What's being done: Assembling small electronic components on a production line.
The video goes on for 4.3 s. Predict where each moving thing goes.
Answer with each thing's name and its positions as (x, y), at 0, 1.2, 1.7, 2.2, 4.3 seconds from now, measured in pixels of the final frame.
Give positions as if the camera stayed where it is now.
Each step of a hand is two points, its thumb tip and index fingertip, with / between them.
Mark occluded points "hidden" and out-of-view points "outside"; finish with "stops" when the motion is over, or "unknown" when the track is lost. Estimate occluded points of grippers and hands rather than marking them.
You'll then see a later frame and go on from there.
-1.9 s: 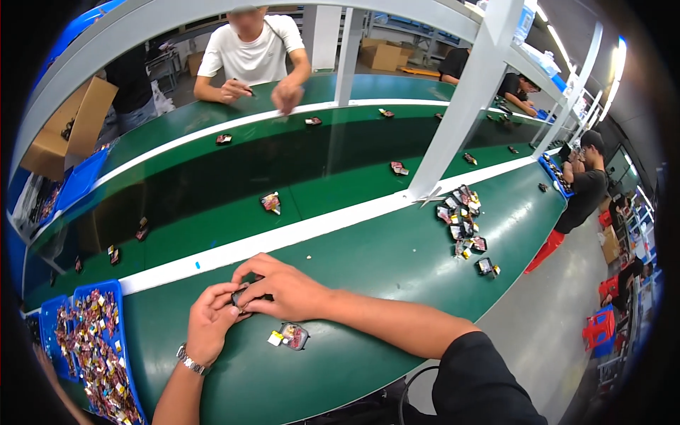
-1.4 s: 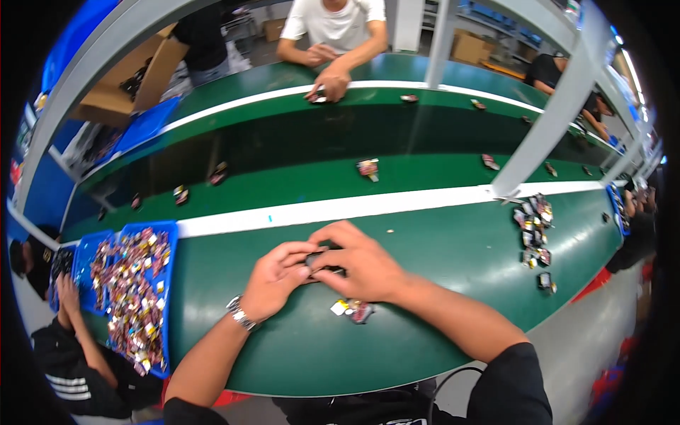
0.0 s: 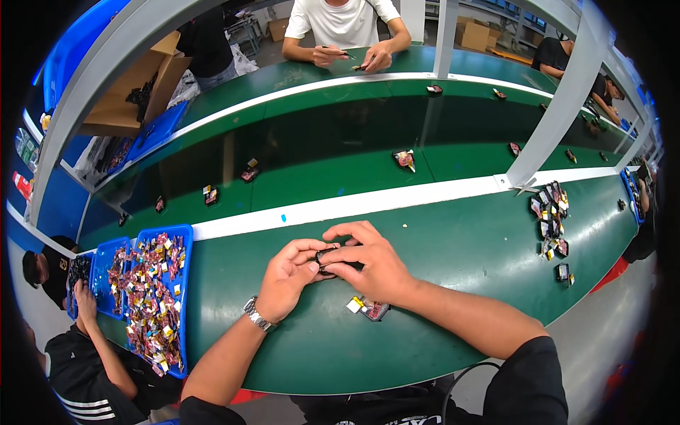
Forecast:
black casing with red circuit board: (327, 259) (324, 257) (325, 257) (321, 250) (320, 234)
left hand: (317, 264)/(323, 245) (314, 259)/(320, 241) (318, 259)/(323, 241) (311, 257)/(313, 238) (311, 233)/(318, 218)
right hand: (330, 269)/(323, 260) (337, 262)/(330, 256) (333, 260)/(332, 254) (322, 266)/(323, 245) (331, 240)/(331, 231)

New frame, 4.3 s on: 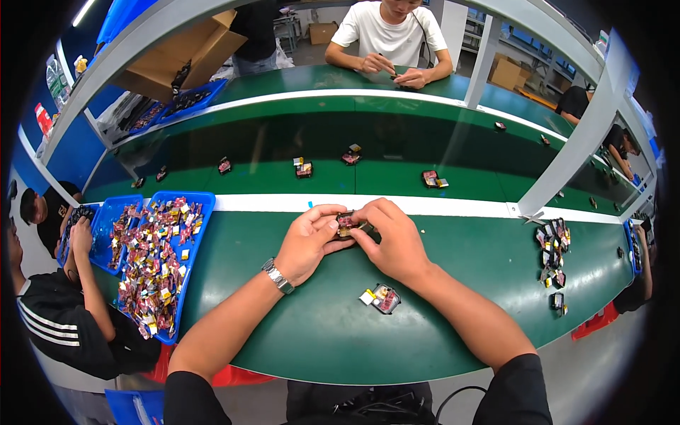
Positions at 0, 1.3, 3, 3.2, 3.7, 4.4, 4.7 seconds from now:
left hand: (338, 221)/(346, 209) (342, 239)/(348, 221) (334, 232)/(342, 220) (336, 235)/(343, 222) (334, 235)/(342, 222) (332, 231)/(339, 219) (327, 234)/(329, 221)
right hand: (356, 231)/(358, 222) (354, 247)/(352, 241) (348, 245)/(344, 233) (348, 246)/(342, 234) (349, 246)/(345, 235) (349, 243)/(342, 231) (339, 246)/(331, 233)

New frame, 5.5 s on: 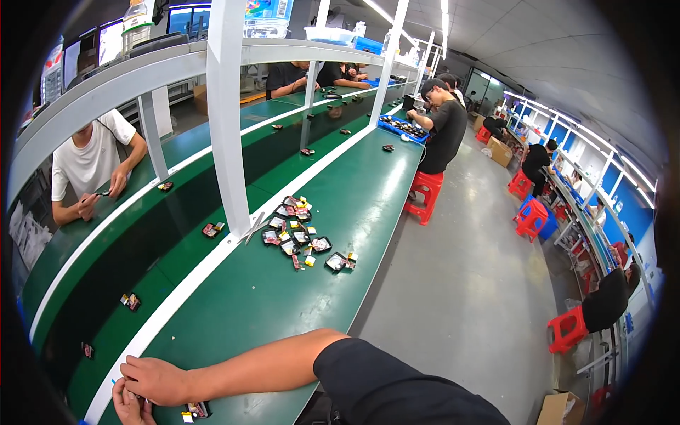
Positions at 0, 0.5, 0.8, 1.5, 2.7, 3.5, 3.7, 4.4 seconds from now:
black casing with red circuit board: (131, 302) (131, 302) (131, 302) (131, 302) (148, 390) (165, 381) stops
left hand: (130, 392)/(124, 375) (132, 390)/(128, 376) (132, 394)/(126, 380) (142, 386)/(136, 367) (135, 389)/(132, 372) (149, 391)/(142, 373) stops
right hand: (142, 393)/(136, 387) (144, 394)/(139, 386) (145, 396)/(138, 389) (169, 265)/(172, 255) (150, 397)/(141, 386) (161, 390)/(150, 387) stops

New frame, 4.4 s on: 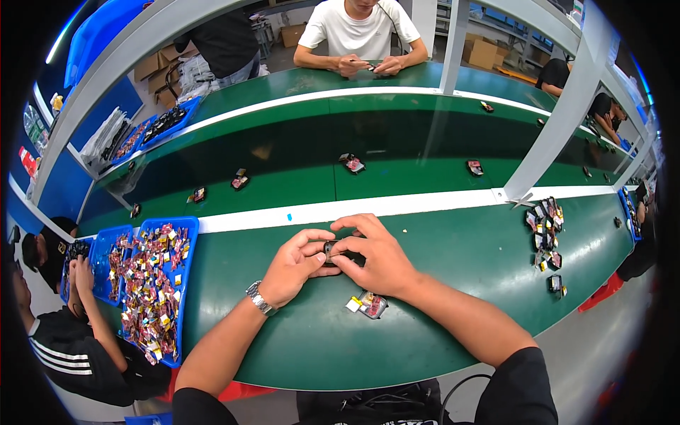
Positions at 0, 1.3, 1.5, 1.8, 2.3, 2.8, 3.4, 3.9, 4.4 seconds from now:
black casing with red circuit board: (331, 252) (336, 251) (340, 250) (338, 250) (343, 247) (313, 252) (362, 242) (379, 179) (436, 178)
black casing with red circuit board: (353, 164) (353, 164) (353, 164) (353, 164) (353, 164) (353, 164) (353, 164) (353, 164) (422, 160)
left hand: (325, 254)/(331, 236) (316, 252)/(323, 238) (317, 251)/(323, 237) (317, 253)/(321, 239) (316, 252)/(321, 236) (322, 249)/(327, 233) (316, 250)/(317, 234) (324, 244)/(327, 221) (327, 244)/(335, 231)
right hand: (340, 259)/(338, 253) (335, 261)/(330, 252) (336, 259)/(331, 251) (333, 264)/(325, 256) (336, 260)/(332, 252) (340, 257)/(334, 247) (332, 257)/(332, 244) (361, 188)/(366, 174) (424, 164)/(436, 148)

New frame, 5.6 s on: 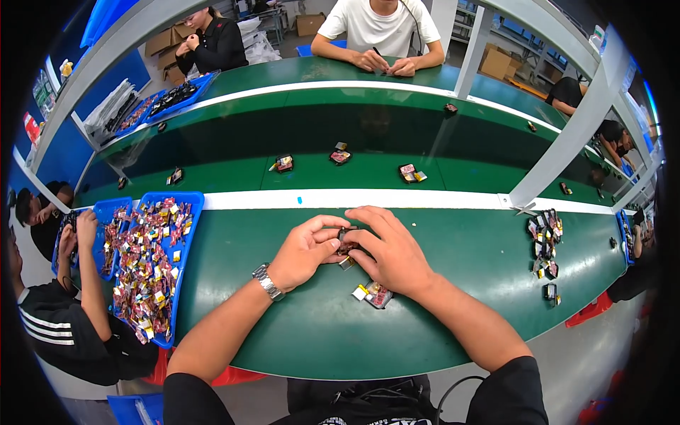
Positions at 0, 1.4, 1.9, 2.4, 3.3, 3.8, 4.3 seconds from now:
right hand: (357, 249)/(354, 237) (350, 255)/(349, 248) (348, 254)/(346, 244) (347, 252)/(342, 243) (350, 255)/(341, 244) (349, 257)/(338, 243) (355, 246)/(350, 233)

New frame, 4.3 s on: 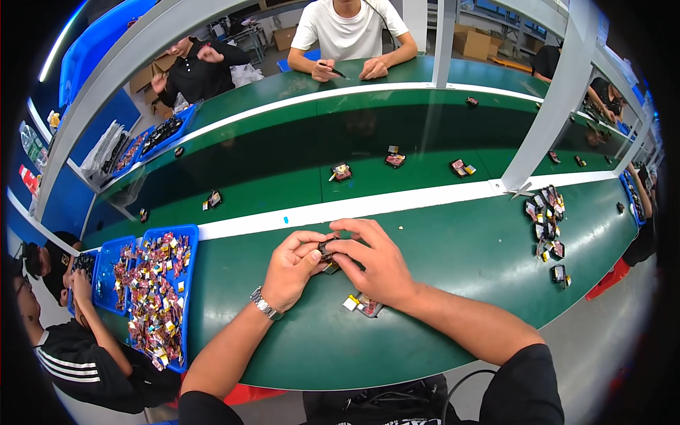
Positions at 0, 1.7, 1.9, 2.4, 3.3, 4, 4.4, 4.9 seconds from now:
black casing with red circuit board: (329, 251) (339, 255) (307, 241) (325, 189) stops
black casing with red circuit board: (341, 172) (341, 172) (341, 172) (337, 201) (330, 260) (321, 247) stops
black casing with red circuit board: (394, 158) (394, 158) (394, 158) (394, 158) (394, 158) (406, 201) (365, 284) (365, 284)
left hand: (318, 251)/(322, 238) (328, 255)/(331, 245) (318, 244)/(312, 223) (322, 248)/(325, 236) (318, 239)/(336, 246) (313, 244)/(324, 223) stops
right hand: (342, 257)/(334, 246) (340, 254)/(338, 240) (336, 226)/(336, 220) (348, 167)/(353, 148) (340, 274)/(332, 236) (402, 215)/(406, 182) (358, 258)/(351, 222) (334, 245)/(329, 236)

